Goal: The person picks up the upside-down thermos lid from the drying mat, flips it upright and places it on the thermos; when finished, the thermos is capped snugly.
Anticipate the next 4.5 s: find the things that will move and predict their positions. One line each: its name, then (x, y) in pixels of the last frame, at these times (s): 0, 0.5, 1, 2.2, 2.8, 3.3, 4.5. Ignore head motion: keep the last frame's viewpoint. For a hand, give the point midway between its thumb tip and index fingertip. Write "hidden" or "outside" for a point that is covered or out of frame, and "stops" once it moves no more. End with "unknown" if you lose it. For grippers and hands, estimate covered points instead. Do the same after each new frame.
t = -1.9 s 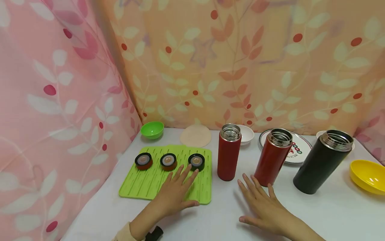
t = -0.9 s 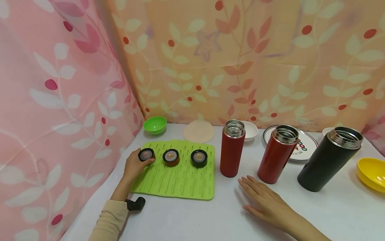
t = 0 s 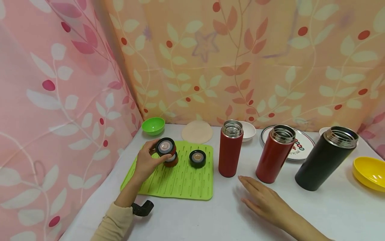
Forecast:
red thermos lid with steel top: (165, 147) (186, 151) (218, 166) (230, 165) (231, 170) (234, 170) (226, 144)
left hand: (164, 147) (186, 152) (217, 167) (221, 165) (223, 176) (225, 173) (222, 145)
right hand: (240, 191) (236, 183) (232, 171) (236, 169) (237, 165) (238, 169) (243, 156)

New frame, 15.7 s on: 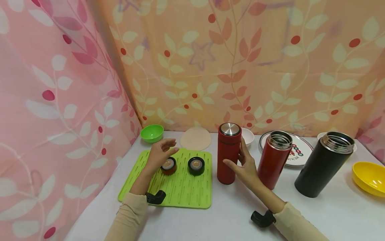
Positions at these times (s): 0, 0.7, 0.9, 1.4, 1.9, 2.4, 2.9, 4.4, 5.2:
red thermos lid with steel top: (168, 165) (168, 165) (168, 165) (178, 155) (204, 161) (228, 167) (232, 164) (235, 165) (256, 148)
left hand: (177, 145) (168, 164) (167, 164) (178, 156) (205, 163) (228, 169) (226, 161) (230, 163) (250, 149)
right hand: (232, 148) (232, 148) (232, 148) (235, 153) (233, 165) (238, 162) (240, 161) (240, 162) (285, 157)

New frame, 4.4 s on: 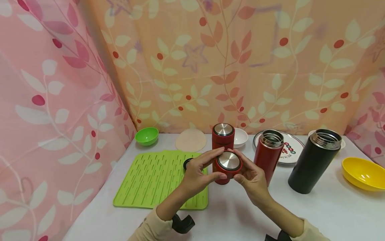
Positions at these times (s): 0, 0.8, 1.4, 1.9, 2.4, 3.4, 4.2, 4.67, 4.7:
red thermos lid with steel top: (228, 164) (246, 147) (270, 133) (273, 132) stops
left hand: (224, 163) (243, 148) (268, 131) (272, 130) (273, 132) (272, 132) (272, 131) (276, 132) (276, 132)
right hand: (234, 161) (277, 155) (276, 154) stops

